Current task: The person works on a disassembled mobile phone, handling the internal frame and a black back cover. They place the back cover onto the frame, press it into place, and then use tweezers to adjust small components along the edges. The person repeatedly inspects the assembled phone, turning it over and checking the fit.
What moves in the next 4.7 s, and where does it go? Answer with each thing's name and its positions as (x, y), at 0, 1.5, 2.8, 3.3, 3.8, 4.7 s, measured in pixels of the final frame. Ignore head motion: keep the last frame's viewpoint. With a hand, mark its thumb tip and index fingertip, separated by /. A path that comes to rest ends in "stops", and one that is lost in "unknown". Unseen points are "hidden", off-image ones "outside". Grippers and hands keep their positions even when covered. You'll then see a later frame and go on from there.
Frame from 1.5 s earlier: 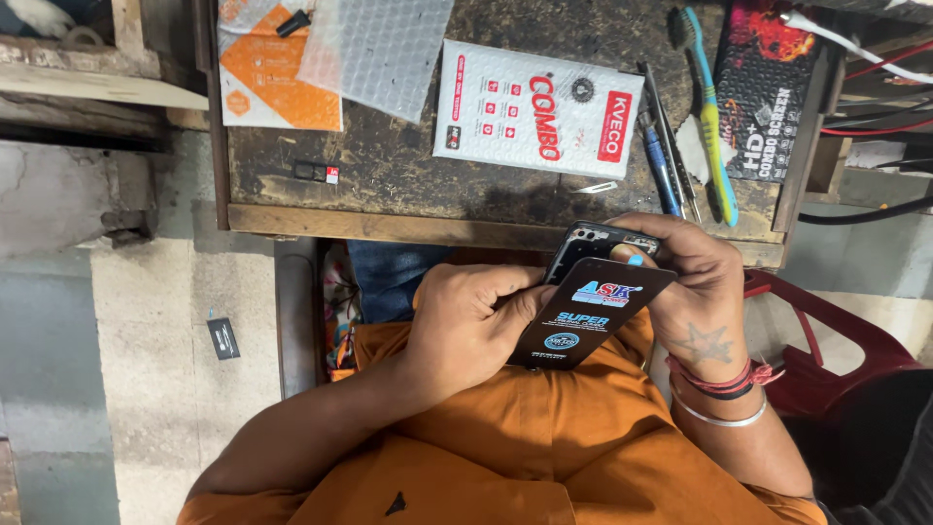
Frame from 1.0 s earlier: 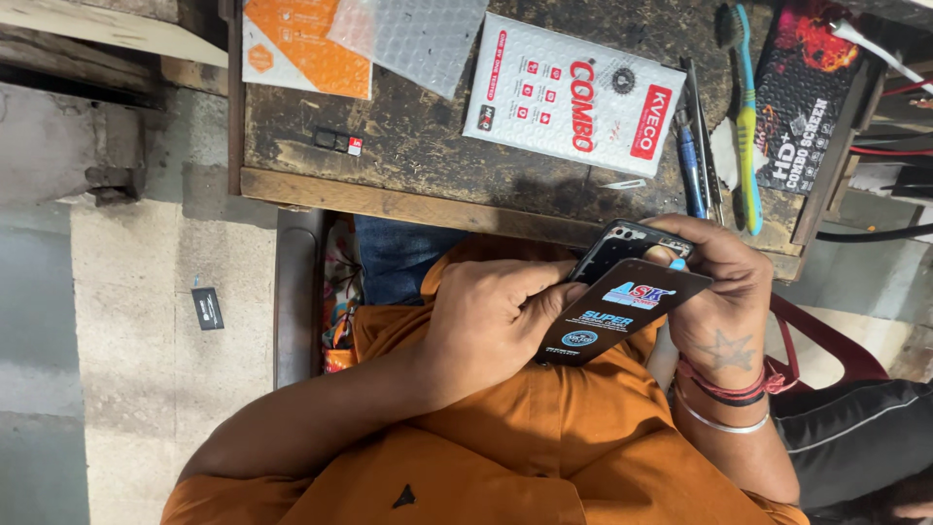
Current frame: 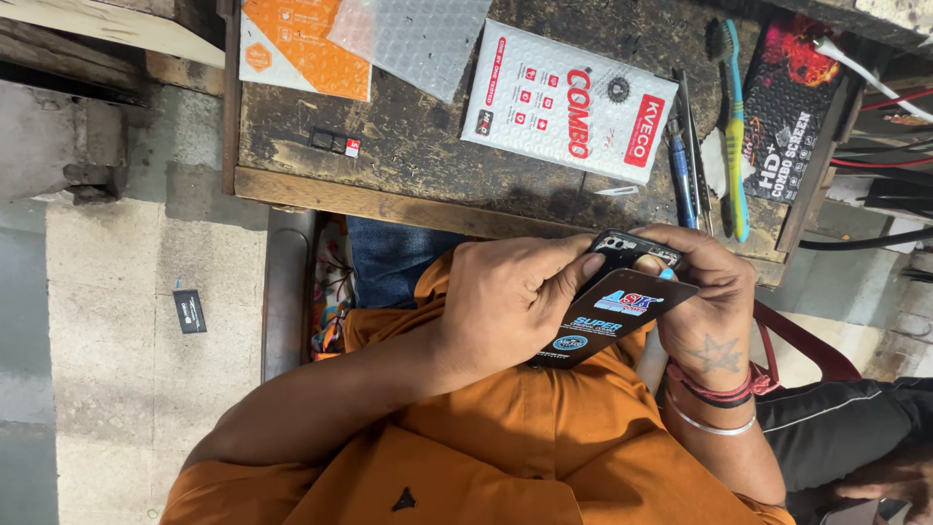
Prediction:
black phone with ASK-labelled replacement screen: (606, 306) (616, 310) (610, 315) (605, 316) (579, 313) (540, 298)
left hand: (600, 257)/(600, 232) (537, 343)/(536, 336) (519, 346)/(534, 318) (543, 321)/(560, 292) (548, 280)/(566, 248) (567, 361)/(534, 237)
right hand: (640, 258)/(641, 236) (653, 263)/(661, 242) (647, 278)/(652, 254) (635, 275)/(639, 248) (612, 269)/(605, 244) (579, 331)/(576, 321)

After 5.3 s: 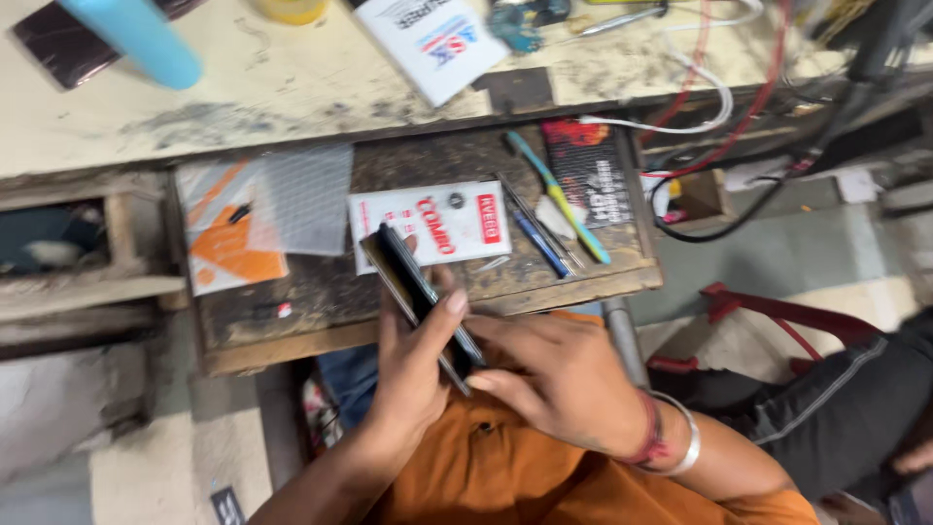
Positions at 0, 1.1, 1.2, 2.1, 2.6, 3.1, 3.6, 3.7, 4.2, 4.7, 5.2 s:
black phone with ASK-labelled replacement screen: (424, 306) (354, 255) (357, 247) (402, 270) (418, 274) (437, 300) (438, 308) (442, 305) (454, 312) (446, 319) (452, 322)
left hand: (459, 303)/(421, 254) (391, 250)/(342, 198) (405, 245)/(342, 192) (385, 259)/(429, 226) (304, 257)/(414, 190) (338, 271)/(476, 225) (335, 284)/(459, 230) (346, 282)/(459, 234) (431, 285)/(445, 248) (425, 298)/(438, 268) (438, 299)/(450, 273)
right hand: (478, 382)/(478, 324) (425, 351)/(419, 280) (419, 329)/(417, 268) (445, 331)/(441, 320) (469, 326)/(459, 322) (484, 350)/(464, 333) (484, 360)/(468, 352) (488, 355)/(476, 350) (497, 357)/(504, 340) (483, 352)/(483, 304) (487, 353)/(487, 306)

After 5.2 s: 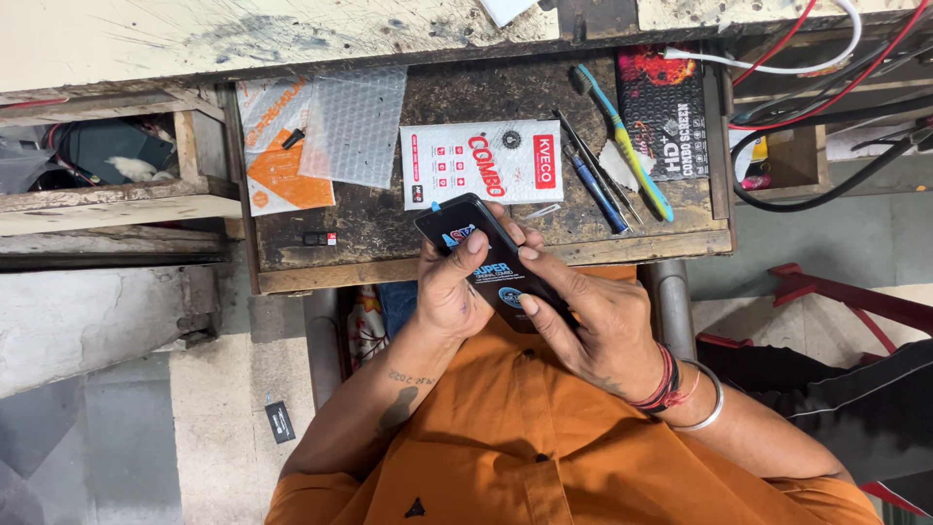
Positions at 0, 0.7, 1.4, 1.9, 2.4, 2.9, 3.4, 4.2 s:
left hand: (480, 239)/(495, 213) (485, 237)/(498, 211) (486, 235)/(499, 207) (488, 232)/(500, 204) (485, 229)/(499, 200) (482, 239)/(499, 213) (487, 253)/(506, 232) (493, 254)/(512, 233)
right hand: (526, 300)/(531, 250) (527, 301)/(533, 250) (529, 298)/(534, 249) (529, 296)/(536, 247) (528, 292)/(534, 243) (554, 270)/(542, 253) (542, 273)/(529, 265) (546, 274)/(533, 269)

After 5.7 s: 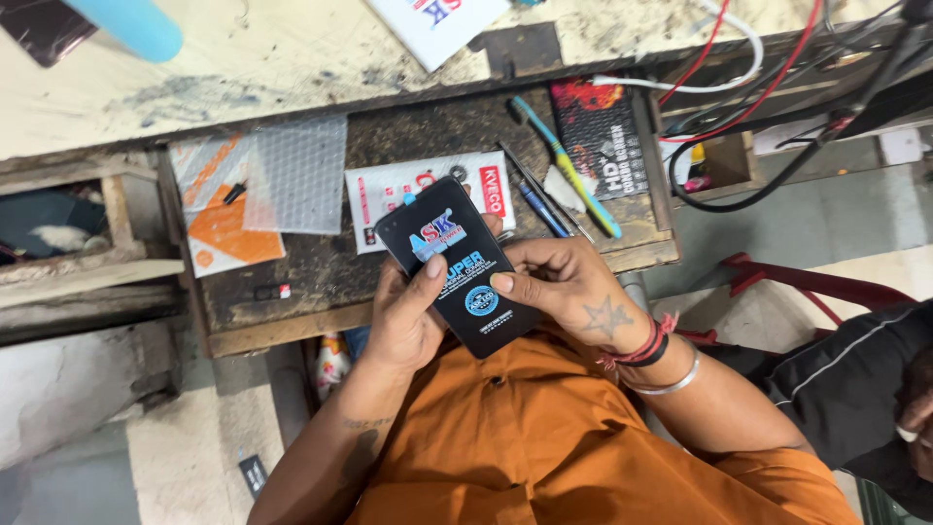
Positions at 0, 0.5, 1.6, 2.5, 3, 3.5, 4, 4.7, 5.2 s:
black phone with ASK-labelled replacement screen: (459, 267) (412, 227) (442, 222) (440, 230) (395, 208) (409, 204) stops
left hand: (446, 259)/(458, 209) (401, 205)/(451, 185) (449, 233)/(437, 183) (430, 233)/(437, 185) (366, 189)/(413, 148) (375, 165)/(393, 141) (365, 167)/(383, 150) (369, 173)/(385, 159) (277, 176)/(412, 145)
right hand: (498, 286)/(483, 278) (487, 273)/(476, 268) (489, 259)/(488, 229) (488, 264)/(488, 241) (449, 292)/(441, 245) (451, 238)/(454, 203) (433, 223)/(435, 183) (434, 225)/(435, 188) (450, 222)/(467, 181)

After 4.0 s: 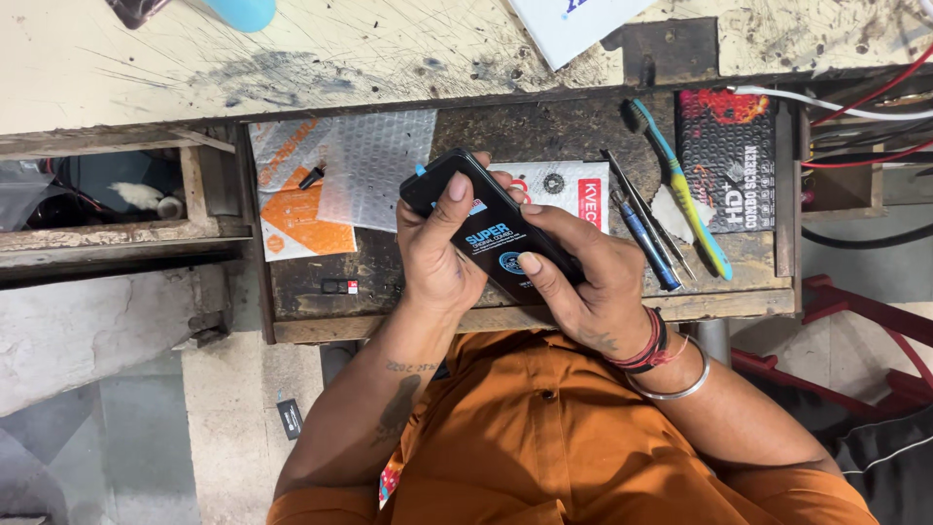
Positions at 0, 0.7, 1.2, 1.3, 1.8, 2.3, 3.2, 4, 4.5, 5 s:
left hand: (460, 184)/(480, 162) (462, 188)/(479, 170) (364, 187)/(520, 168) (367, 185)/(527, 168) (362, 185)/(507, 192) (363, 184)/(502, 192) stops
right hand: (525, 254)/(537, 210) (527, 255)/(534, 215) (543, 251)/(570, 206) (546, 253)/(570, 210) (527, 259)/(553, 218) (524, 257)/(547, 220) (521, 254)/(543, 225) stops

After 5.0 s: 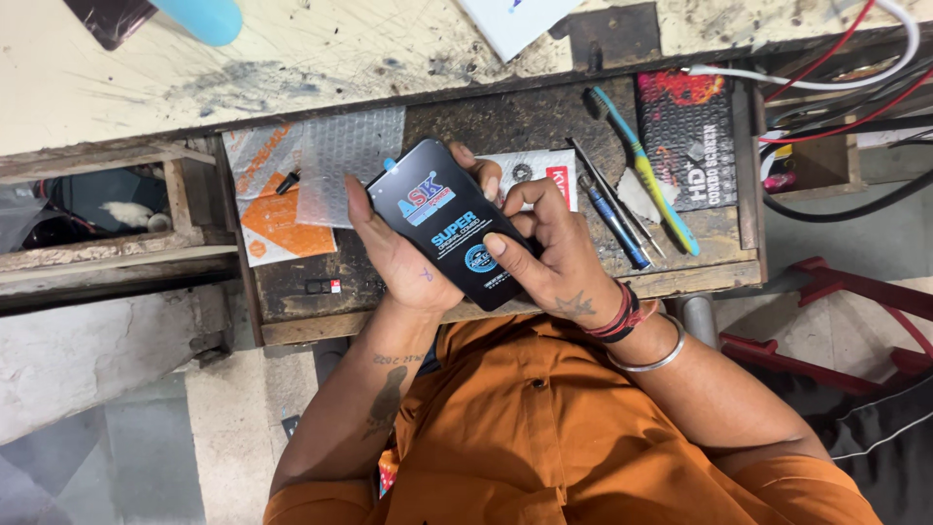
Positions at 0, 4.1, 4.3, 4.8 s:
black phone with ASK-labelled replacement screen: (450, 226) (464, 200) stops
left hand: (336, 178)/(462, 175) (440, 166)/(502, 154) (446, 162)/(506, 149) (442, 164)/(501, 159)
right hand: (490, 239)/(511, 213) outside outside outside

